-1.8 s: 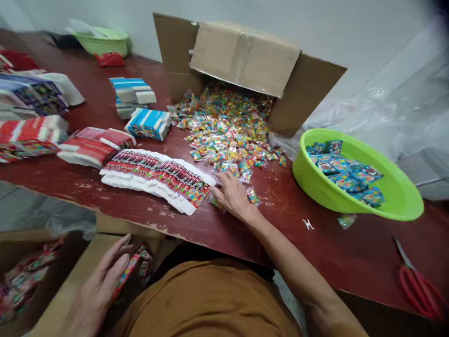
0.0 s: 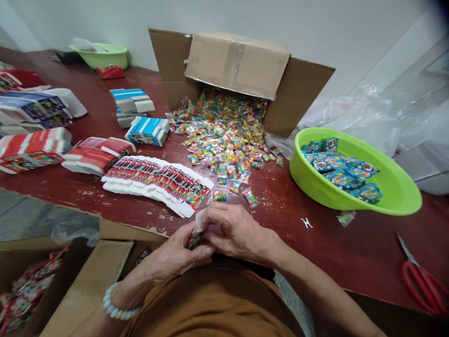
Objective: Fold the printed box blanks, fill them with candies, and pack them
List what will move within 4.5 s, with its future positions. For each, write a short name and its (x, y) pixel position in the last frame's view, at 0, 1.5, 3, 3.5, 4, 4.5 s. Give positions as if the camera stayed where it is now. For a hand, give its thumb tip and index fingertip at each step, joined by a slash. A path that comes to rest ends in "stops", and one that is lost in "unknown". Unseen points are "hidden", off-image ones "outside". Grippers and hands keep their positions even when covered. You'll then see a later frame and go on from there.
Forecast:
red printed candy box: (196, 238) (200, 222) (188, 230) (189, 250) (145, 295) (179, 249)
small clear candy packet: hidden hidden hidden hidden (249, 198) (191, 239)
left hand: (218, 250)/(213, 246) (201, 226)/(186, 206) (185, 210)/(200, 226) (192, 228)/(197, 221) (137, 321)/(146, 294) (183, 273)/(193, 242)
right hand: (213, 233)/(204, 234) (205, 212)/(201, 205) (195, 210)/(199, 210) (214, 209)/(210, 207) (246, 200)/(247, 202) (192, 243)/(183, 240)

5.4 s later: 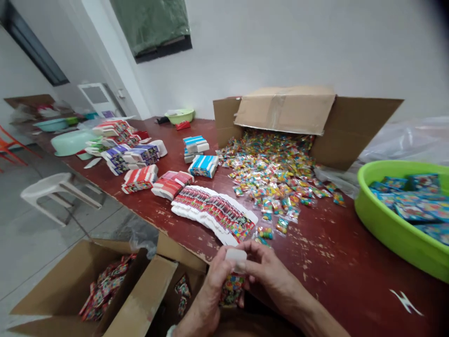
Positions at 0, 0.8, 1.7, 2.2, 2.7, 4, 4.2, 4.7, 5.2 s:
red printed candy box: (232, 284) (228, 274) (197, 276) (189, 295) hidden hidden hidden hidden hidden
red printed candy box: hidden hidden (241, 229) (241, 229) (231, 269) (238, 276) (233, 274) (228, 269) (230, 266)
left hand: (234, 252)/(241, 254) (231, 241)/(240, 235) (199, 252)/(206, 245) (193, 257)/(190, 245) (240, 284)/(250, 295) (233, 255)/(229, 250) (232, 250)/(230, 249) (224, 236)/(240, 257) (228, 239)/(241, 239)
right hand: (235, 257)/(233, 255) (231, 256)/(233, 259) (249, 244)/(247, 234) (247, 218)/(254, 214) (239, 240)/(240, 241) (236, 240)/(238, 248) (234, 242)/(236, 232) (232, 241)/(235, 244) (235, 251)/(233, 258)

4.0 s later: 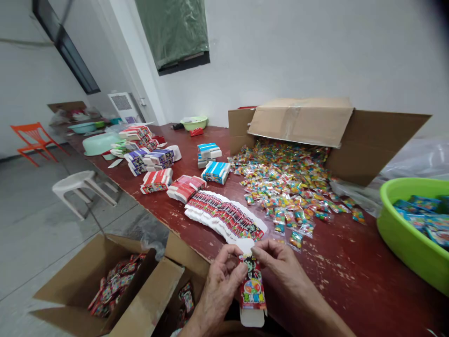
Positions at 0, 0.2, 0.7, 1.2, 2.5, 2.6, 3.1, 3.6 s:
red printed candy box: (252, 286) (247, 284) (241, 278) (244, 276) (252, 280) (255, 282) (254, 275) (251, 283)
small clear candy packet: hidden hidden hidden hidden (266, 245) (263, 249) (259, 254) hidden
left hand: (248, 264)/(243, 259) (247, 259)/(244, 258) (239, 244)/(254, 268) (243, 247)/(254, 250) (267, 284)/(261, 261) (272, 287)/(265, 261) (267, 284)/(260, 256) (251, 250)/(260, 251)
right hand: (250, 249)/(252, 258) (249, 251)/(250, 241) (247, 249)/(249, 254) (249, 260)/(247, 268) (269, 244)/(274, 240) (263, 249)/(268, 248) (261, 255)/(264, 260) (264, 262)/(264, 252)

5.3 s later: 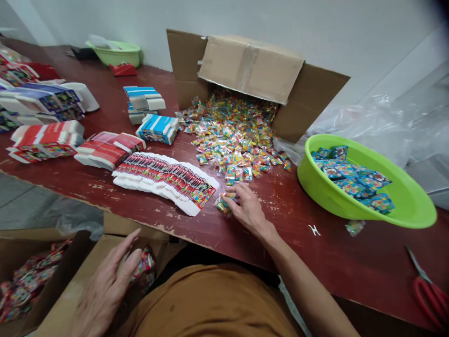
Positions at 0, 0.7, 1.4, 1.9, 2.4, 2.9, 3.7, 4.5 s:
red printed candy box: (201, 197) (202, 199) (202, 231) (194, 218) (195, 223) (200, 233) (199, 217) (196, 235)
right hand: (224, 197)/(223, 191) (216, 187)/(217, 185) (211, 199)/(209, 201) (200, 216)/(198, 209) (199, 226)/(200, 222) (201, 248)/(205, 245) (206, 203)/(211, 190) (202, 209)/(203, 212)

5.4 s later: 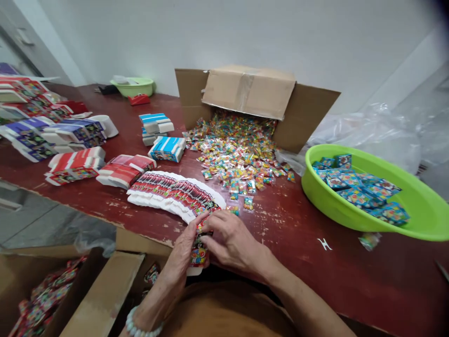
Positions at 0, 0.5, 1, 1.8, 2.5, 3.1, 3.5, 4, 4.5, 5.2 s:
red printed candy box: (199, 249) (191, 290) (170, 283) (187, 262) (193, 259) (198, 262) (195, 264) (190, 264) (153, 295) hidden
small clear candy packet: hidden (250, 206) (202, 230) hidden hidden hidden hidden hidden hidden hidden
left hand: (200, 222)/(208, 216) (187, 272)/(183, 268) (180, 280)/(186, 262) (183, 232)/(196, 224) (194, 230)/(203, 222) (191, 223)/(213, 219) (192, 224)/(216, 226) (197, 229)/(209, 223) (156, 261)/(154, 240) (197, 220)/(190, 203)
right hand: (204, 239)/(201, 240) (248, 204)/(251, 202) (204, 226)/(209, 218) (196, 236)/(192, 242) (203, 235)/(202, 224) (203, 237)/(202, 245) (205, 239)/(200, 246) (196, 247)/(195, 256) (213, 212)/(224, 200) (221, 198)/(224, 198)

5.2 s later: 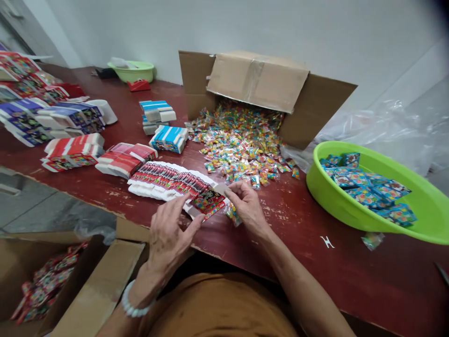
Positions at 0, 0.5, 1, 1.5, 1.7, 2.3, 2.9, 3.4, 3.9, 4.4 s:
red printed candy box: (208, 203) (207, 239) (212, 223) (213, 242) (212, 244) (206, 241) (209, 258) (173, 292) (203, 252) (202, 258)
small clear candy packet: hidden hidden hidden hidden hidden hidden (242, 191) (243, 198) (210, 238) hidden
left hand: (200, 213)/(192, 196) (221, 257)/(226, 246) (221, 233)/(211, 218) (211, 228)/(205, 221) (211, 225)/(204, 225) (202, 216)/(217, 227) (214, 238)/(216, 231) (180, 298)/(179, 285) (213, 260)/(213, 238) (205, 234)/(209, 215)
right hand: (225, 191)/(228, 192) (218, 209)/(221, 206) (216, 219)/(219, 222) (219, 214)/(219, 220) (215, 220)/(216, 210) (209, 223)/(210, 222) (225, 225)/(218, 227) (241, 204)/(242, 203) (213, 243)/(204, 234) (207, 241)/(205, 223)

